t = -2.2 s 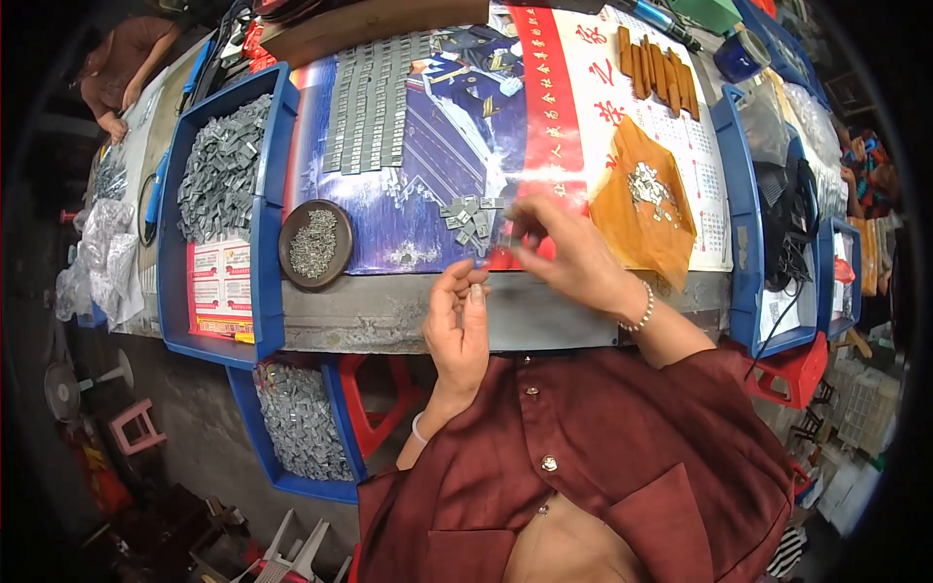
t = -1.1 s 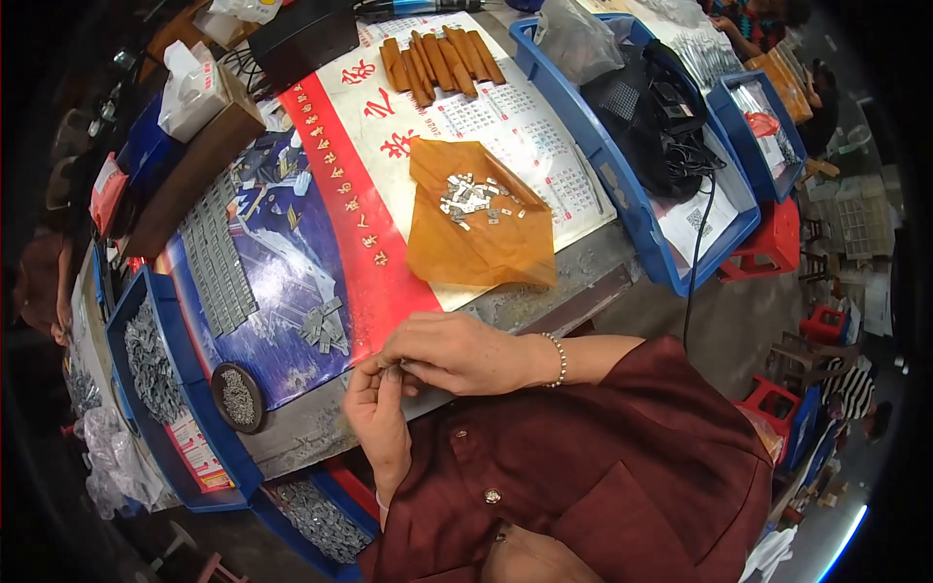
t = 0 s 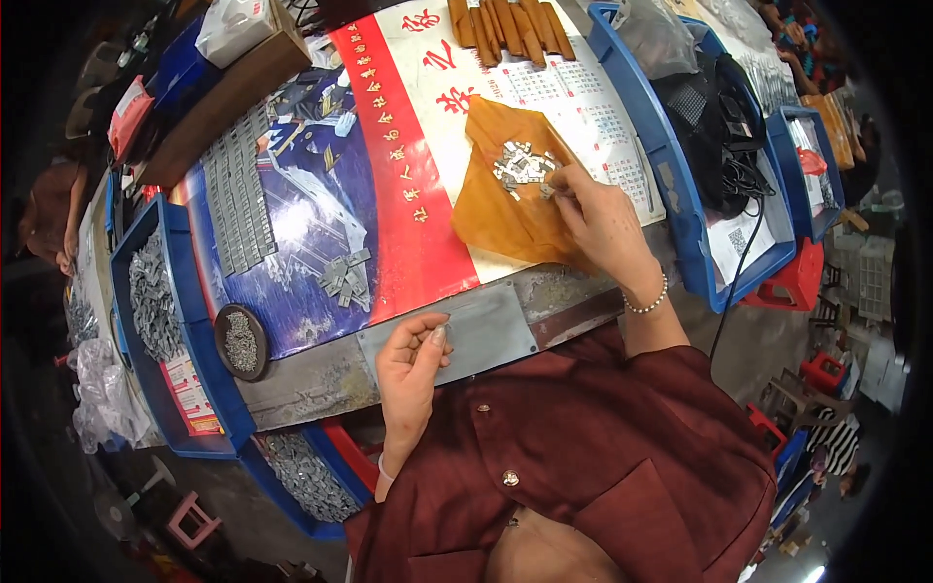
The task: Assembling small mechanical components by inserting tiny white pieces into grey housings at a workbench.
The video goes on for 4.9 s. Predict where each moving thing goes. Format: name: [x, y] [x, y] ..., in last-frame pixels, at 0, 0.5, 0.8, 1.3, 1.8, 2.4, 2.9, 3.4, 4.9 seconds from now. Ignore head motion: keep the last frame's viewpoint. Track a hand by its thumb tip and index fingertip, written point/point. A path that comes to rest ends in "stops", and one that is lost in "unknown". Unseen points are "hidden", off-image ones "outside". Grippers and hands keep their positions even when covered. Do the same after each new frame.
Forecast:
small grey housing: [442, 331] [444, 329] [453, 331] [464, 333] [454, 332] [441, 331] [440, 326] stops
tiny silvery-white insert: hidden hidden [525, 186] [510, 206] [481, 248] [444, 303] [440, 311] [436, 315] hidden
left hand: [438, 334]/[443, 320] [440, 334]/[445, 320] [449, 335]/[454, 321] [452, 330]/[459, 319] [441, 327]/[450, 321] [430, 324]/[436, 322] [432, 329]/[434, 314] [434, 331]/[411, 304] [441, 330]/[425, 304]
right hand: [564, 199]/[561, 185] [552, 202]/[538, 189] [552, 202]/[537, 188] [524, 226]/[520, 212] [474, 344]/[462, 336] [455, 301]/[453, 285] [449, 313]/[450, 297] [446, 320]/[446, 304] [450, 321]/[440, 295]

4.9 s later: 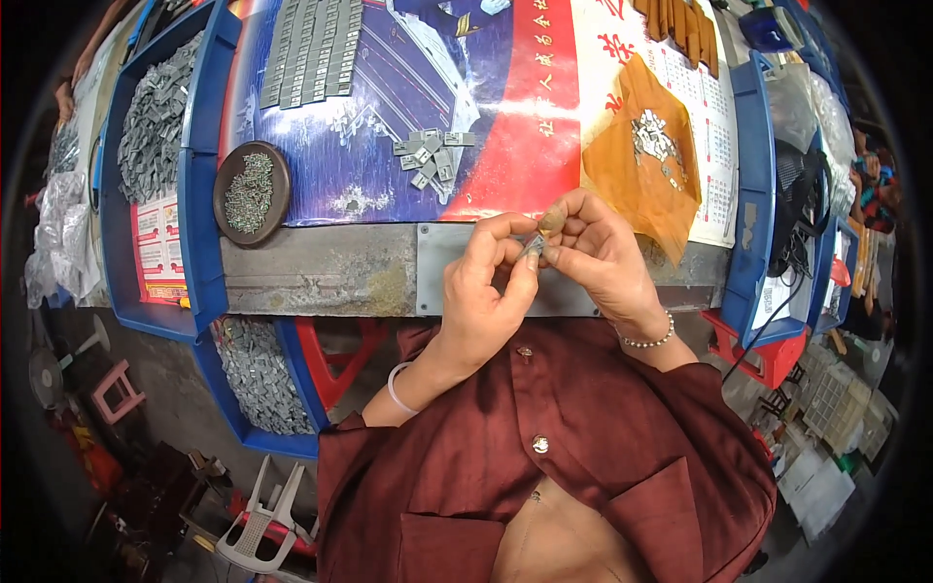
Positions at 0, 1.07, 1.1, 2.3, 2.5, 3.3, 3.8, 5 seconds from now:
small grey housing: [535, 245] [530, 240] [530, 241] [524, 241] [524, 244] [519, 249] [525, 251] [510, 263]
left hand: [528, 258]/[526, 223] [523, 253]/[517, 219] [524, 252]/[518, 218] [523, 256]/[515, 217] [526, 261]/[517, 216] [521, 262]/[512, 217] [524, 264]/[512, 219] [505, 272]/[494, 218]
right hand: [550, 251]/[550, 219] [542, 247]/[544, 221] [542, 247]/[544, 220] [537, 232]/[544, 215] [536, 234]/[546, 217] [528, 236]/[538, 211] [537, 250]/[543, 222] [543, 275]/[529, 249]

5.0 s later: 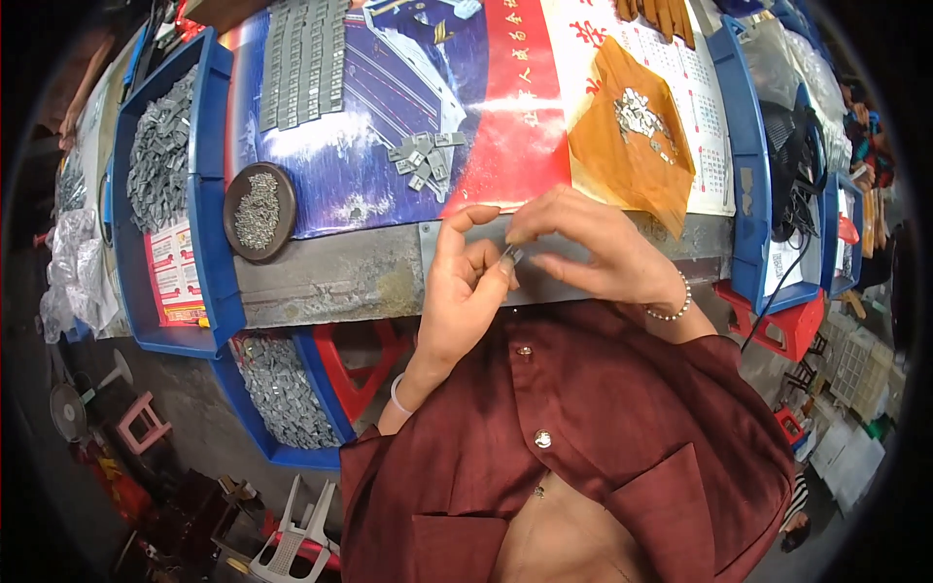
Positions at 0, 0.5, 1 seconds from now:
small grey housing: [512, 254] [430, 92] [373, 1]
left hand: [507, 263]/[491, 212] [426, 254]/[399, 222] [406, 261]/[384, 248]
right hand: [544, 260]/[525, 236] [480, 96]/[467, 76] [392, 2]/outside

